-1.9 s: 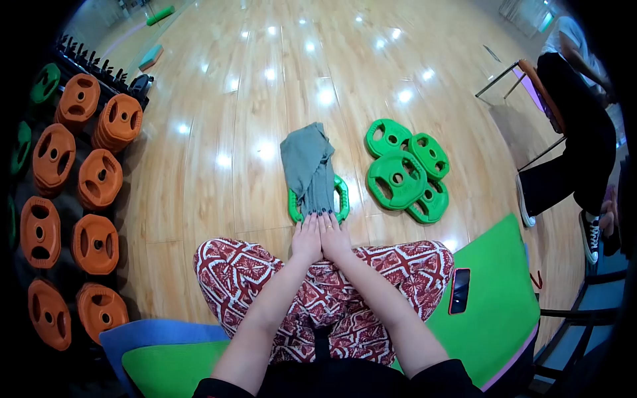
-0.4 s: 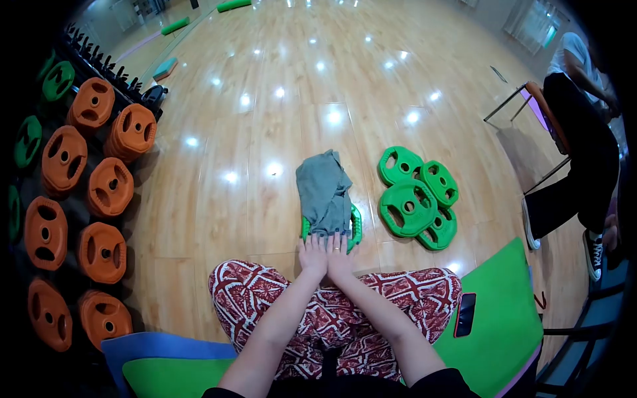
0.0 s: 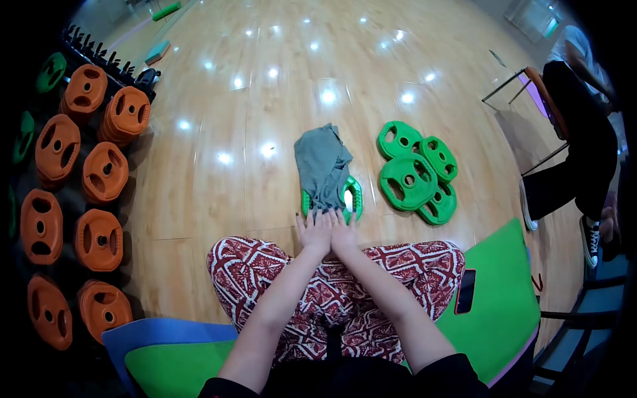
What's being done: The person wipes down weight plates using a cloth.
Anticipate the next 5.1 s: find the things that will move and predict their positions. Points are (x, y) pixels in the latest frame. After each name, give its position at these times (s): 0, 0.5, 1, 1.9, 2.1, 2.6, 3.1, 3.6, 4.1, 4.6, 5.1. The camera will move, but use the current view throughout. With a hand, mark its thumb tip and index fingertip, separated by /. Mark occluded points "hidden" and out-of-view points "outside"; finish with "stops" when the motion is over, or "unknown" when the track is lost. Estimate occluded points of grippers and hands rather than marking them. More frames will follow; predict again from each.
gray-green cloth: (322, 166) (324, 169) (326, 169) (324, 161) (326, 163) (272, 163) (276, 165) stops
green weight plate: (331, 199) (331, 199) (331, 199) (331, 199) (331, 199) (331, 200) (331, 200) (322, 204) (346, 184) (356, 203) (343, 200)
left hand: (326, 231)/(325, 214) (323, 231)/(317, 214) (339, 237)/(334, 214) (331, 204)/(325, 223) (317, 189)/(319, 185) (291, 160)/(287, 161) (294, 189)/(290, 187) (281, 176)/(268, 163) (288, 177)/(275, 162) stops
right hand: (330, 230)/(328, 214) (324, 233)/(321, 215) (345, 228)/(344, 215) (332, 220)/(333, 215) (329, 220)/(328, 215) (353, 217)/(347, 206) (351, 220)/(345, 208) (324, 222)/(337, 205) (357, 186)/(371, 173) (372, 216)/(383, 220) (361, 214)/(376, 206)

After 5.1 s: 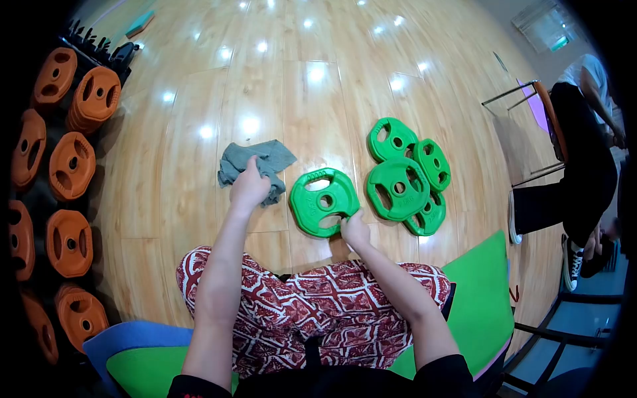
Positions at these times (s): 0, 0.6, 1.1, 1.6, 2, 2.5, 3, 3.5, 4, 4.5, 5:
gray-green cloth: (256, 165) (274, 174) (368, 174) (347, 203) (348, 206) (347, 201) (330, 194) (324, 217) (315, 191) (311, 196) (320, 187)
green weight plate: (324, 202) (308, 198) stops
left hand: (266, 178)/(252, 157) (312, 210)/(320, 176) (292, 194)/(284, 172) (297, 216)/(292, 205) (300, 213)/(297, 202) (297, 210)/(293, 199) (294, 207)/(290, 196) (287, 209)/(286, 191) (277, 178)/(270, 170) (273, 193)/(267, 176) (269, 167)/(264, 160)
right hand: (344, 220)/(360, 211) (325, 234)/(326, 212) (394, 171)/(404, 168) (325, 219)/(329, 203) (311, 224)/(319, 213) (309, 214)/(317, 209) (341, 189)/(350, 193) (317, 213)/(326, 200) (359, 202)/(362, 201) (328, 213)/(336, 200) (369, 167)/(368, 161)

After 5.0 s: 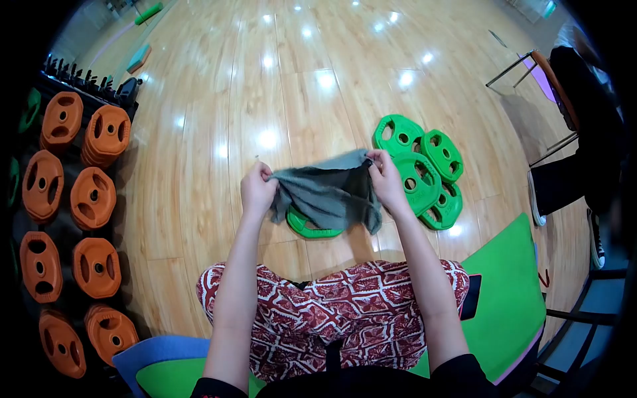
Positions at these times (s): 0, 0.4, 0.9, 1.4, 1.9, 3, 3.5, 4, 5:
gray-green cloth: (324, 193) (307, 157) (311, 171) (319, 191) (316, 184) (320, 202) (322, 190) (321, 197) (308, 189)
left hand: (274, 180)/(269, 175) (274, 192)/(267, 175) (289, 204)/(291, 199) (291, 236)/(290, 231) (315, 201)/(304, 179) (320, 232)/(311, 213) (315, 183)/(308, 166) (316, 211)/(307, 192) (311, 166)/(300, 150)
right hand: (371, 167)/(369, 161) (371, 175)/(366, 162) (362, 197)/(358, 196) (383, 206)/(379, 204) (327, 202)/(334, 181) (329, 230)/(338, 210) (325, 182)/(336, 165) unknown

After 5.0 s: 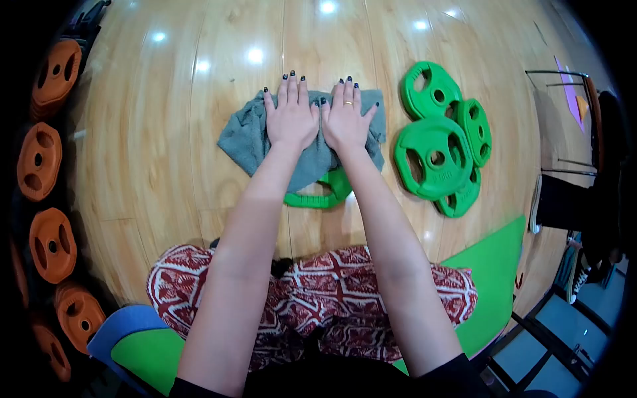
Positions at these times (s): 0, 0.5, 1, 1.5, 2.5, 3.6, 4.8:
gray-green cloth: (302, 136) (307, 149) (313, 159) (307, 131) (309, 155) (308, 151) (184, 130)
right hand: (326, 104)/(344, 83) (327, 161)/(345, 136) (326, 189)/(342, 163) (328, 95)/(339, 77) (324, 201)/(341, 174) (327, 166)/(344, 139) (361, 175)/(378, 165)

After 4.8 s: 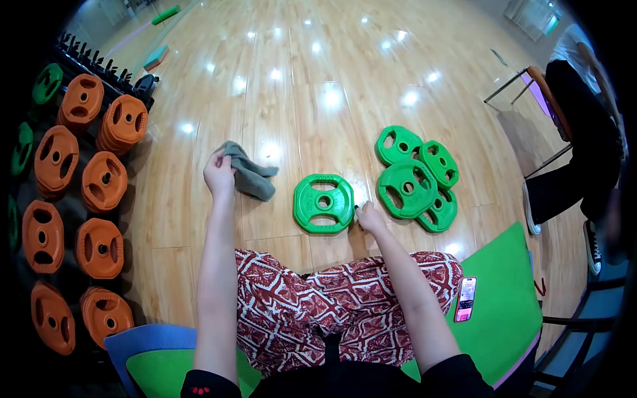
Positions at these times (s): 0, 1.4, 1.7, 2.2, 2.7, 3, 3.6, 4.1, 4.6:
gray-green cloth: (248, 171) (249, 154) (282, 168) (312, 183) (306, 177) (298, 174) (290, 176) (292, 173) (286, 165)
green weight plate: (323, 203) (257, 189) stops
green weight plate: (407, 188) (407, 188) (407, 188) (406, 189) (405, 198) (394, 191) (345, 203) (347, 200) (333, 199)
left hand: (226, 153)/(228, 149) (238, 142)/(238, 137) (285, 159)/(287, 153) (314, 187)/(315, 181) (291, 164)/(292, 160) (280, 158)/(281, 154) (269, 160)/(268, 157) (269, 155)/(269, 151) (260, 151)/(258, 146)
right hand: (356, 209)/(368, 204) (266, 208)/(287, 184) (287, 200)/(301, 177) (426, 181)/(437, 177) (427, 196)/(437, 197) (408, 183)/(420, 184) (358, 192)/(370, 189) (357, 183)/(369, 179) (333, 178)/(334, 163)

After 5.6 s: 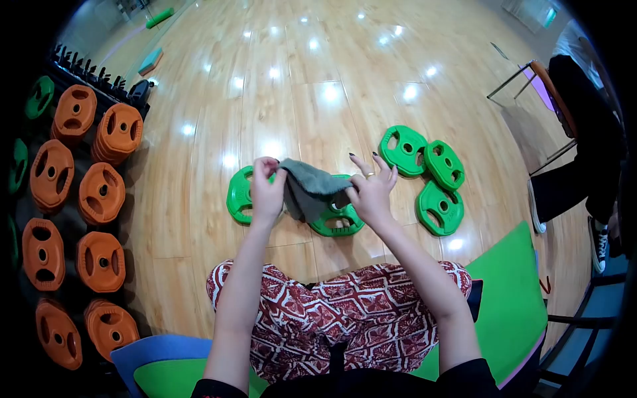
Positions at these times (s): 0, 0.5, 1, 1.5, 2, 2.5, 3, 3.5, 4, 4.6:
gray-green cloth: (311, 187) (341, 196) (341, 195) (341, 184) (335, 192) (340, 190) (337, 178) (336, 193) (339, 198) (334, 184)
left hand: (285, 169)/(278, 162) (316, 221)/(316, 201) (294, 165)/(291, 164) (295, 203)/(296, 191) (338, 221)/(332, 203) (332, 207)/(326, 190) (331, 173)/(322, 159) (334, 226)/(324, 207) (333, 223)/(325, 204) (331, 168)/(319, 154)
right hand: (351, 187)/(351, 181) (365, 191)/(357, 186) (390, 168)/(391, 166) (394, 212)/(389, 188) (335, 218)/(339, 199) (340, 206)/(346, 188) (340, 170)/(348, 155) (340, 221)/(351, 202) (340, 220)/(350, 202) (338, 166)/(347, 151)

